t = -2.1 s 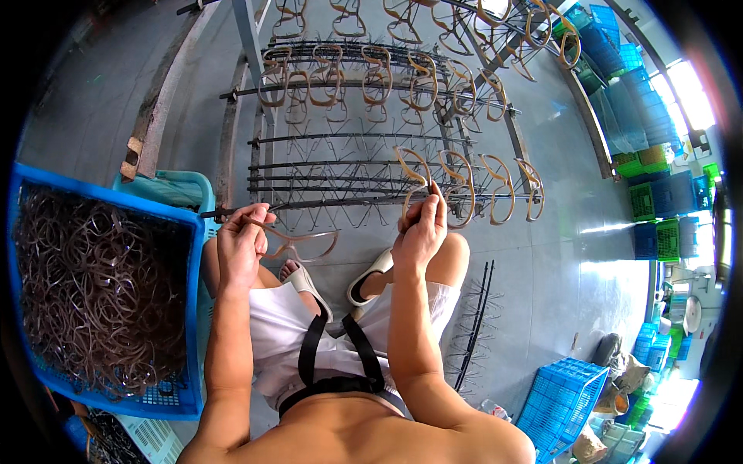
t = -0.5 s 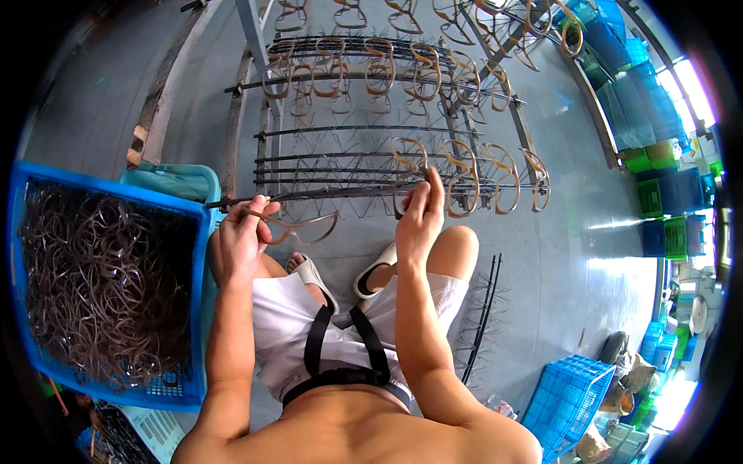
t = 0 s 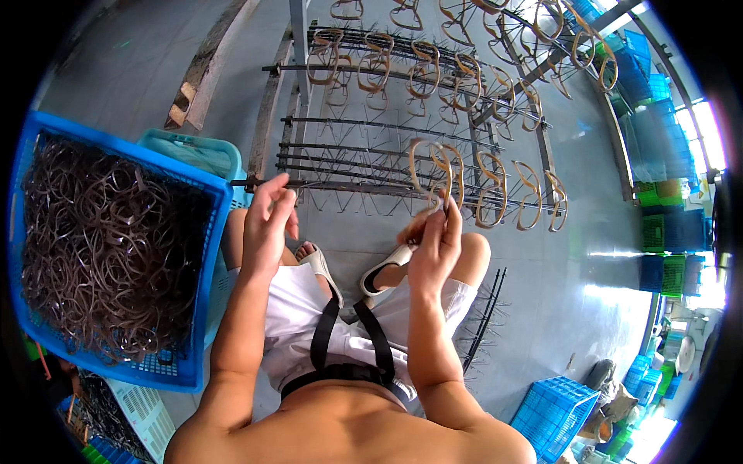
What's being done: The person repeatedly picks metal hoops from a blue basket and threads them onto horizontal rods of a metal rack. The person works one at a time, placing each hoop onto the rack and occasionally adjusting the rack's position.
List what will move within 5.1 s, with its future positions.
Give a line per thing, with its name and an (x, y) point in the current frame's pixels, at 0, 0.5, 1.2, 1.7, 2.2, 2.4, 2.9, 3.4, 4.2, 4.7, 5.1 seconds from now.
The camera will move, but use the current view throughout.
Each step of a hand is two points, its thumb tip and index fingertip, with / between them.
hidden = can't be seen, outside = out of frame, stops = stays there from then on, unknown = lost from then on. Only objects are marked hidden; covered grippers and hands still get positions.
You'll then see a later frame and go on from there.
black metal rod with wire prongs: (406, 191) (403, 191) (407, 190) (401, 189) (401, 189) (400, 190) (376, 194) (376, 194) (394, 190) stops
brown eyeglass frame: (431, 186) (394, 176) (395, 177) (378, 177) (378, 177) (385, 177) (393, 179) (368, 184) (338, 177) (329, 173) (329, 174)
left hand: (295, 199)/(294, 178) (309, 188)/(310, 180) (309, 188)/(312, 180) (312, 189)/(312, 180) (312, 189)/(313, 182) (313, 192)/(313, 182) (283, 212)/(276, 196) (178, 239)/(178, 231) (315, 193)/(316, 181) stops
right hand: (424, 214)/(431, 190) (412, 193)/(411, 173) (411, 193)/(409, 173) (392, 193)/(395, 169) (389, 192)/(394, 169) (393, 190)/(400, 168) (388, 185)/(413, 169) (242, 267)/(236, 244) (355, 191)/(366, 171) (351, 191)/(355, 174) (351, 188)/(355, 171)

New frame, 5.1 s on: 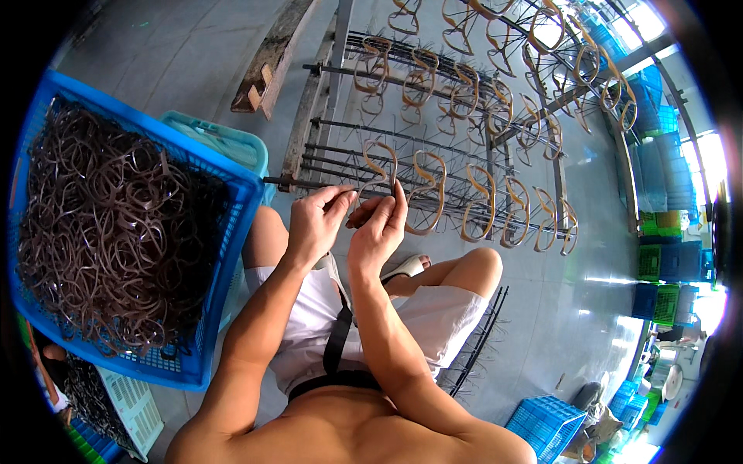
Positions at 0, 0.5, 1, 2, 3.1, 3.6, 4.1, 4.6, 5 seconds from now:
brown eyeglass frame: (377, 183) (370, 181) (363, 181) (366, 203) stops
brown eyeglass frame: hidden hidden hidden hidden hidden (245, 321) (579, 265) (545, 225) (546, 223)
brown eyeglass frame: hidden hidden hidden hidden (184, 296) (214, 365) (364, 284) (425, 230) (418, 218)
left hand: (349, 195)/(350, 187) (348, 201)/(357, 187) (345, 206)/(356, 188) (198, 236)/(194, 226) (160, 267)/(173, 272) (210, 308)/(233, 323) (370, 238)/(381, 237) (432, 212)/(420, 196) (423, 201)/(415, 198)
right hand: (389, 198)/(392, 181) (377, 198)/(383, 178) (371, 199)/(376, 179) (355, 237)/(380, 205) (240, 264)/(233, 254) (297, 315)/(278, 290) (575, 279)/(572, 265) (561, 232)/(557, 223) (562, 231)/(559, 221)

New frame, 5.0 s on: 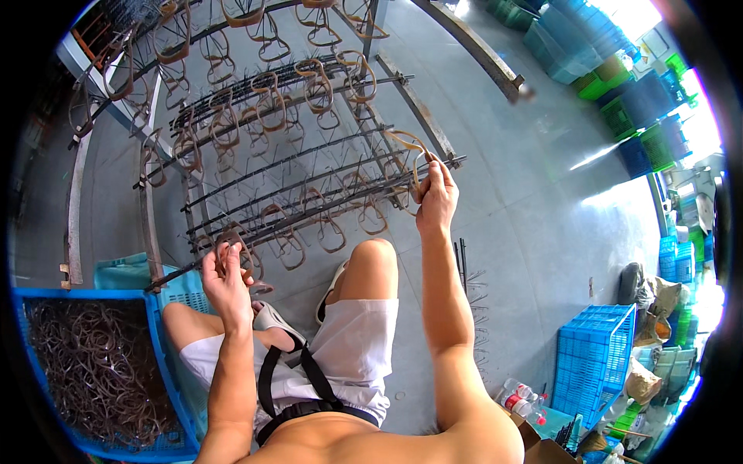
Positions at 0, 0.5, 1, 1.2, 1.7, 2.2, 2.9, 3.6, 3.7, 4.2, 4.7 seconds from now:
black metal rod with wire prongs: (313, 213) (312, 213) (312, 211) (312, 212) (299, 223) stops
brown eyeglass frame: (238, 262) (239, 258) (239, 261) (239, 267) (289, 336) (367, 187) (367, 178) (359, 185) (358, 186) (342, 192) (346, 193)
left hand: (230, 247)/(228, 247) (234, 246)/(235, 249) (231, 247)/(233, 248) (222, 257)/(228, 251) (315, 336)/(324, 310) (248, 259)/(232, 250) (233, 245)/(240, 244) (234, 247)/(240, 244) (233, 247)/(239, 244) (238, 243)/(244, 243) (239, 244)/(248, 245)
right hand: (435, 163)/(426, 154) (421, 174)/(415, 161) (420, 175)/(415, 162) (430, 175)/(432, 161) (315, 327)/(297, 293) (390, 192)/(391, 179) (393, 183)/(382, 175) (388, 191)/(378, 178) (386, 191)/(377, 178) (370, 200)/(365, 183) (376, 197)/(371, 182)

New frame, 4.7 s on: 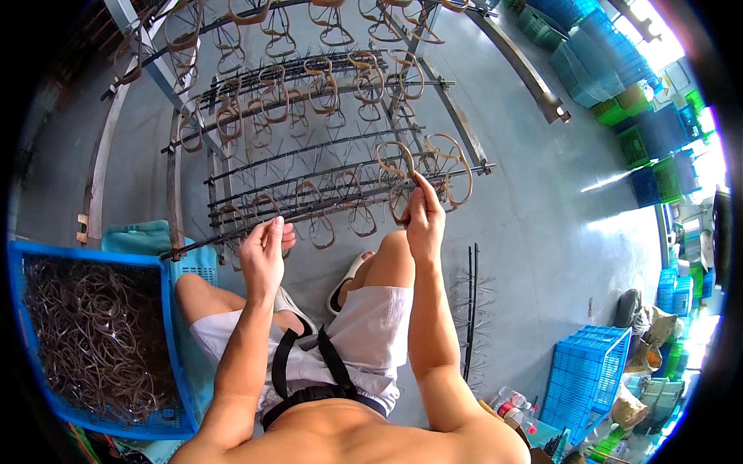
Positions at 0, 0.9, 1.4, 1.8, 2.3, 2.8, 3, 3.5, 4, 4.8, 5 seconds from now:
brown eyeglass frame: (397, 181) (397, 180) (390, 180) (399, 179) (410, 179) (420, 179) stops
brown eyeglass frame: hidden hidden hidden hidden hidden hidden (105, 333) (160, 301) (368, 192) (363, 184) (360, 182)
brown eyeglass frame: hidden hidden hidden hidden hidden hidden hidden hidden hidden (167, 290) (196, 253)
left hand: (277, 219)/(284, 221) (275, 218)/(283, 220) (276, 217)/(283, 220) (274, 218)/(282, 219) (223, 269)/(224, 263) (128, 313)/(121, 306) (122, 334)/(124, 333) (158, 338)/(156, 337) (153, 312)/(151, 304) (177, 294)/(168, 278) (191, 259)/(185, 242)
right hand: (417, 190)/(412, 175) (415, 189)/(414, 174) (407, 191)/(407, 176) (420, 183)/(416, 170) (418, 222)/(437, 202) (198, 329)/(187, 316) (163, 330)/(155, 313) (178, 306)/(175, 305) (383, 216)/(388, 194) (388, 191)/(380, 183) (385, 191)/(378, 180)

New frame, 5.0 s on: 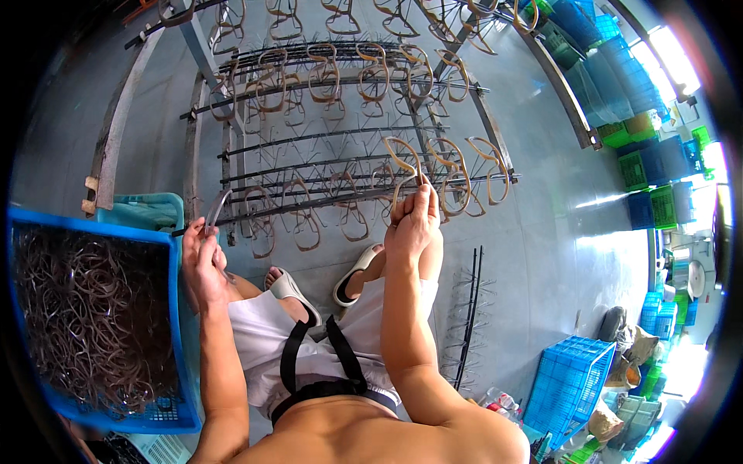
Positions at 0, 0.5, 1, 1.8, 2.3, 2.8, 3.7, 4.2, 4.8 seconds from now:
black metal rod with wire prongs: (348, 197) (346, 199) (345, 199) (328, 202) (339, 200) (339, 201) (342, 201) (341, 200) (335, 196)
brown eyeglass frame: (406, 176) (388, 184) (401, 182) stops
brown eyeglass frame: (215, 232) (223, 240) (219, 242) (278, 298) (373, 190) (353, 187) (339, 193) (340, 192) (345, 191)
left hand: (210, 238)/(203, 218) (212, 241)/(210, 226) (208, 246)/(200, 226) (276, 280)/(275, 267) (210, 235)/(198, 221) (208, 229)/(212, 224) (209, 229)/(215, 224) (211, 228)/(217, 223) (135, 285)/(116, 271)
right hand: (427, 188)/(420, 176) (404, 196)/(403, 181) (416, 193)/(419, 180) (331, 239)/(298, 244) (387, 221)/(392, 197) (375, 204)/(370, 185) (357, 207)/(355, 186) (354, 204)/(355, 184) (290, 262)/(286, 227)

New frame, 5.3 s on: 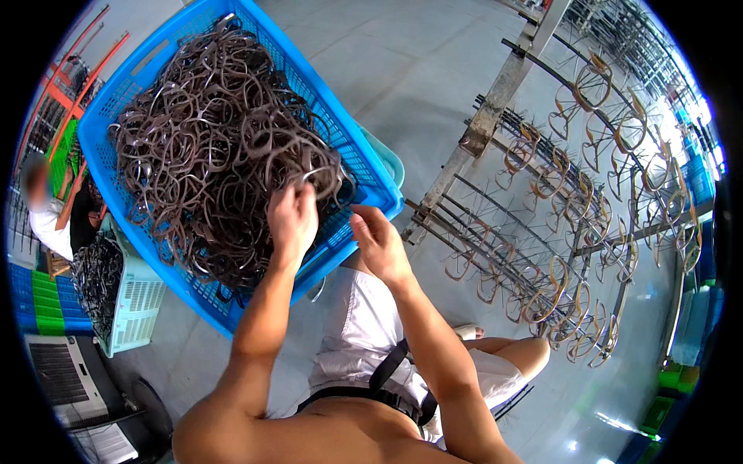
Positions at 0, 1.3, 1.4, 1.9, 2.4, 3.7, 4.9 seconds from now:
brown eyeglass frame: (308, 172) (333, 205) (363, 200) (461, 252) (510, 270) (500, 259) (503, 260)
small bunch of brown eyeglass frames: hidden hidden hidden (386, 259) (407, 268) (448, 250) (450, 245)
left hand: (307, 186)/(308, 192) (331, 210)/(323, 203) (332, 213)/(328, 214) (379, 292)/(397, 281) (418, 233)/(437, 219) (441, 232)/(440, 234) (446, 226)/(445, 229)
right hand: (353, 220)/(353, 212) (368, 220)/(354, 222) (387, 215)/(380, 215) (478, 262)/(466, 260) (513, 284)/(521, 275) (502, 276)/(511, 260) (506, 273)/(517, 261)

